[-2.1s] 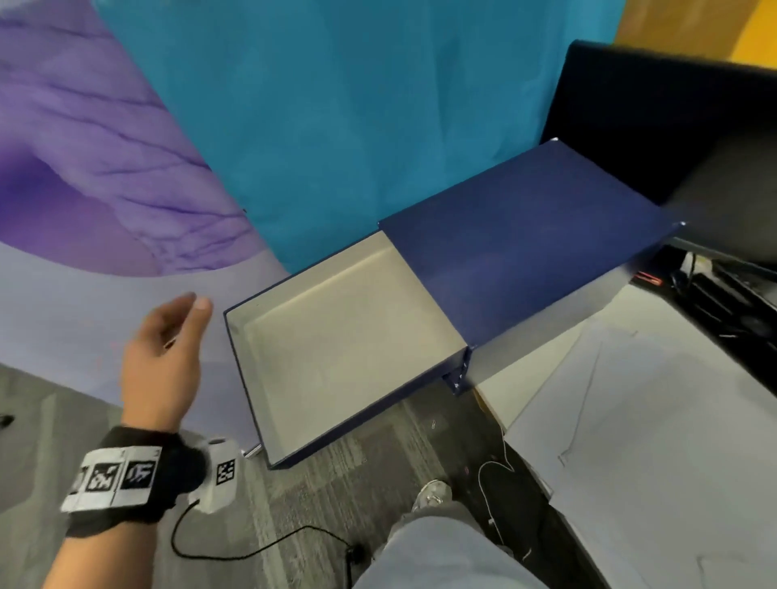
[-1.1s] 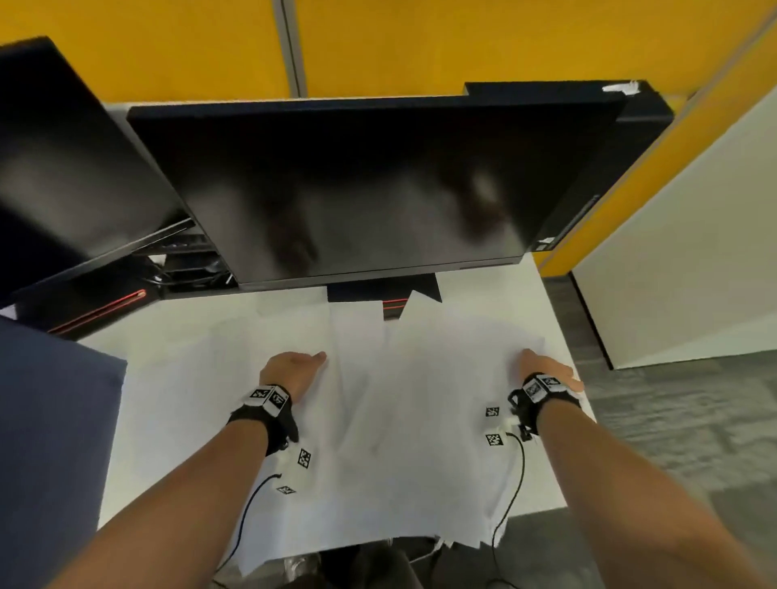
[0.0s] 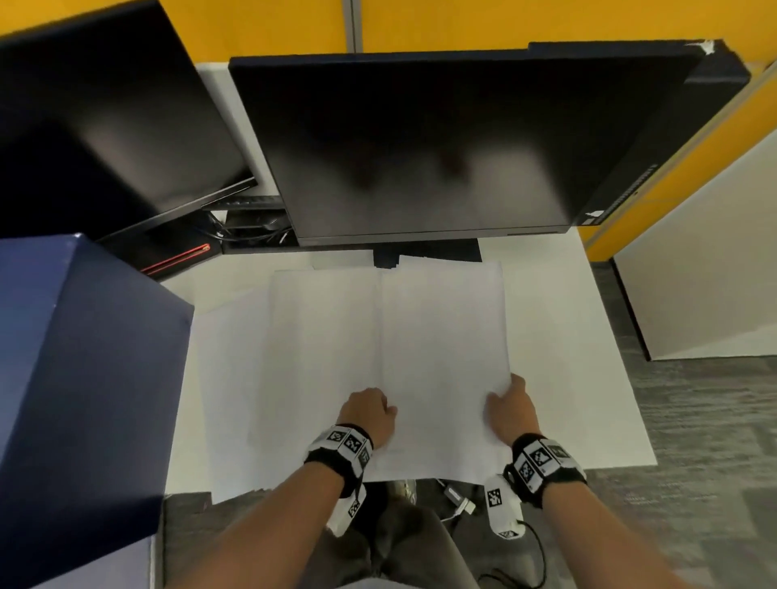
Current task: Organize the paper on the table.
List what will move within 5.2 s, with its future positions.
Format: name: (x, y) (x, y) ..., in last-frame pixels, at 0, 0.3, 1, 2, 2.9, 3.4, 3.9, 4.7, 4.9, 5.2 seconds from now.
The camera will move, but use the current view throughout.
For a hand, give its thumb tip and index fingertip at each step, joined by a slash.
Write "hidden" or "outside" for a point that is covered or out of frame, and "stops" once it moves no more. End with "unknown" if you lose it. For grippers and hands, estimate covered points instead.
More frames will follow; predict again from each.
stack of white paper sheets: (382, 370) (382, 373) (382, 378) (369, 379) (371, 373) (367, 366) (368, 361) (364, 384) stops
left hand: (393, 404)/(384, 411) (340, 359)/(316, 353) (377, 345)/(362, 344) (274, 355)/(227, 367) (323, 338)/(312, 334) (323, 307)/(315, 304) (340, 327)/(331, 322) (309, 341)/(279, 344) (298, 333)/(291, 337) (319, 320)/(320, 320)
right hand: (495, 397)/(511, 383) (515, 390)/(541, 385) (479, 337)/(499, 337) (478, 376)/(500, 365) (471, 375)/(476, 366) (464, 371)/(464, 364) (414, 327)/(411, 324) (434, 339)/(450, 328) (447, 334)/(471, 328) (422, 323)/(442, 312)

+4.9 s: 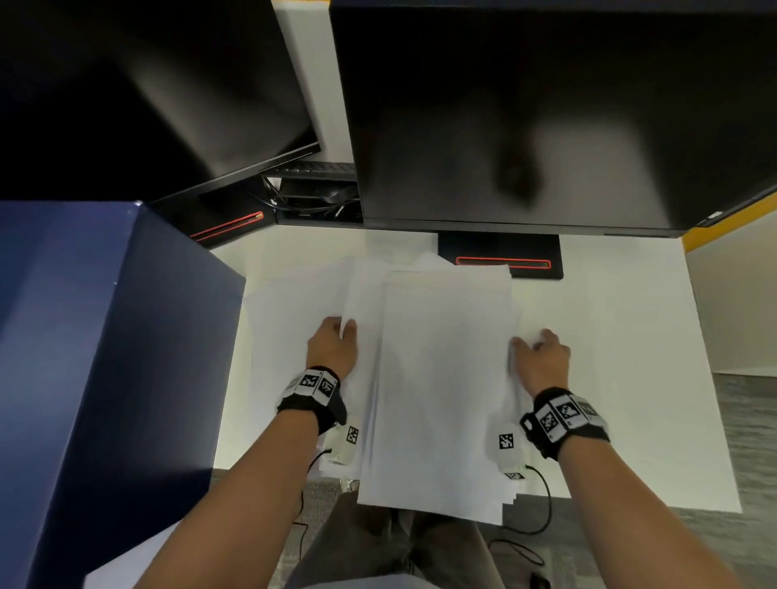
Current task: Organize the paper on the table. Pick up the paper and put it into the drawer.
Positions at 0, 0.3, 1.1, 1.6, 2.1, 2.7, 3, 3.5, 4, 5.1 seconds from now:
stack of white paper sheets: (419, 383) (417, 380) (400, 389) (399, 392) (400, 397) (399, 380) (391, 373) (385, 384) (382, 379) (372, 374)
left hand: (354, 321)/(344, 322) (379, 310)/(378, 308) (322, 344)/(249, 346) (326, 339)/(290, 342) (316, 349)/(279, 357) (328, 283)/(334, 296) (317, 309)/(317, 323) (311, 395)/(311, 415) (313, 433)/(318, 447) (346, 356)/(335, 348)
right hand: (516, 338)/(542, 332) (490, 324)/(511, 312) (490, 348)/(516, 339) (484, 362)/(500, 343) (479, 352)/(484, 369) (437, 298)/(454, 279) (449, 317)/(474, 311) (453, 374)/(463, 371) (453, 405)/(457, 397) (400, 351)/(415, 338)

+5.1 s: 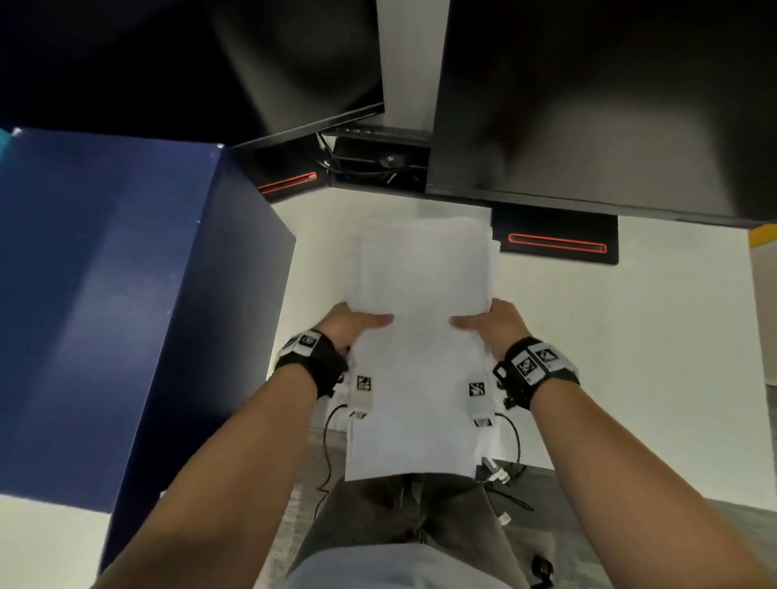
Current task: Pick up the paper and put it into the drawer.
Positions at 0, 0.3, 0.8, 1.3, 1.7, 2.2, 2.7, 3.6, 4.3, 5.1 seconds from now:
stack of white paper sheets: (420, 340) (459, 253) (482, 294) (495, 296) (508, 299) (516, 297) (502, 251) (538, 263) (540, 289) (526, 249)
left hand: (398, 320)/(383, 313) (391, 280)/(385, 252) (416, 290)/(405, 267) (434, 276)/(425, 255) (456, 284)/(409, 240) (437, 218)/(428, 233) (455, 249)/(436, 232) (463, 250)/(452, 218) (476, 196)/(457, 194) (467, 185)/(460, 176)
right hand: (450, 320)/(463, 310) (507, 290)/(514, 267) (526, 305)/(551, 274) (547, 301)/(578, 276) (560, 302)/(591, 265) (623, 239)/(639, 231) (546, 272)/(572, 244) (599, 273)/(626, 244) (648, 220)/(652, 228) (548, 312)/(562, 302)

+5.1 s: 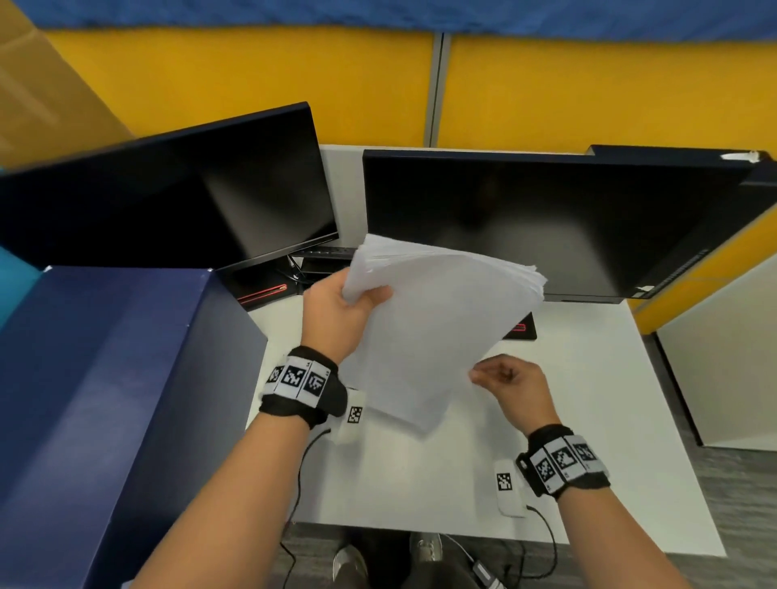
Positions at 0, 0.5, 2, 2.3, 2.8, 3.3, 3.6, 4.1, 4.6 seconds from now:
stack of white paper sheets: (431, 325) (424, 359) (450, 364) (450, 363) (450, 357) (448, 358) (459, 345) (453, 352) (431, 342)
left hand: (385, 286)/(379, 280) (382, 346)/(368, 330) (389, 366)/(371, 348) (369, 333)/(366, 344) (385, 367)/(367, 333) (379, 360)/(373, 335) (375, 346)/(370, 338) (373, 333)/(376, 338) (439, 293)/(429, 286)
right hand: (468, 376)/(478, 368) (480, 344)/(473, 329) (509, 377)/(529, 359) (532, 350)/(530, 366) (517, 367)/(529, 349) (508, 379)/(517, 357) (528, 359)/(533, 354) (543, 349)/(534, 363) (475, 359)/(484, 328)

